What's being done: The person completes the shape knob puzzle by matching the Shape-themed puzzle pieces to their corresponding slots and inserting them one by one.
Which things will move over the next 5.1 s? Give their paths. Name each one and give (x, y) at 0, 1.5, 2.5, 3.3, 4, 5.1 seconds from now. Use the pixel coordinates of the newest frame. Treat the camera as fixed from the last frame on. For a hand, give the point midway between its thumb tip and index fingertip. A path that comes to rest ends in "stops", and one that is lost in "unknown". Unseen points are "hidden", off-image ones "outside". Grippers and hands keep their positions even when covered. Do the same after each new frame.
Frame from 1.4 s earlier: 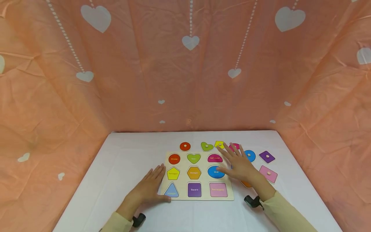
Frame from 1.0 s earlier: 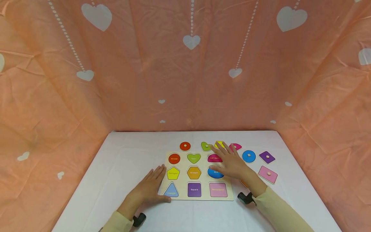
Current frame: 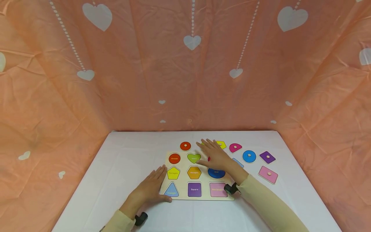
red circle puzzle piece: (185, 146) (185, 146) (186, 146) (186, 146) (180, 149) (175, 156)
right hand: (194, 153) (184, 146) (182, 146) (183, 146) (177, 150) (172, 156)

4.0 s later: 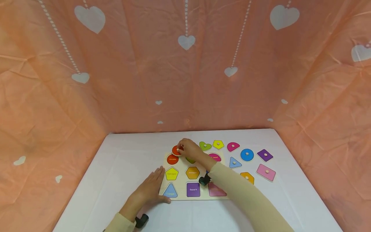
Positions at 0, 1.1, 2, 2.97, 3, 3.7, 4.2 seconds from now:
red circle puzzle piece: (177, 150) (173, 157) stops
right hand: (175, 151) (170, 157) (169, 158) (175, 154) (175, 153) (187, 148) (194, 146)

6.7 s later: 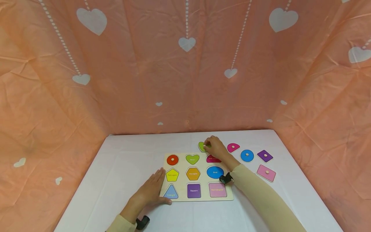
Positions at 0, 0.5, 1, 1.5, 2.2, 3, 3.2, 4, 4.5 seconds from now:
green heart puzzle piece: (204, 147) (201, 148) (198, 151) (195, 153) (192, 157) stops
right hand: (201, 147) (199, 149) (196, 151) (194, 154) (191, 157) stops

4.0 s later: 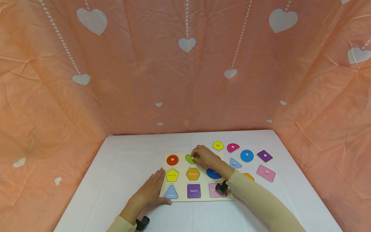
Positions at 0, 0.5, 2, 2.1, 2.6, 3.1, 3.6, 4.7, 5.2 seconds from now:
right hand: (189, 159) (190, 159) (206, 150) (208, 150) (216, 148) (223, 147) (229, 146) stops

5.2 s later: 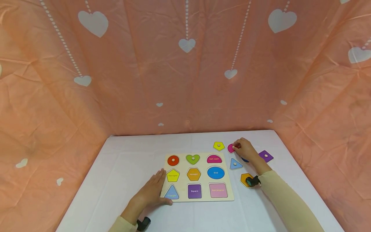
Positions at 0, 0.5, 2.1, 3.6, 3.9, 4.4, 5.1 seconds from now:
magenta semicircle puzzle piece: (233, 148) (232, 148) (222, 150) (214, 157) stops
right hand: (231, 148) (229, 148) (220, 151) (212, 158) stops

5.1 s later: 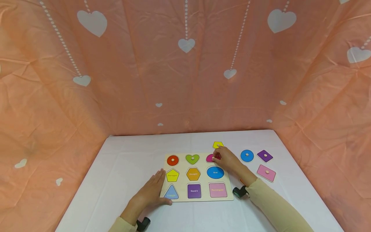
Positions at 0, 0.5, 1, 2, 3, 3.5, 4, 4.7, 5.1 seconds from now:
yellow pentagon puzzle piece: (218, 146) (218, 146) (218, 146) (218, 146) (218, 146) (217, 145) (215, 145) (207, 148) (203, 150)
right hand: (210, 159) (212, 155) (216, 149) (216, 145) (216, 145) (216, 145) (213, 146) (205, 149) (201, 151)

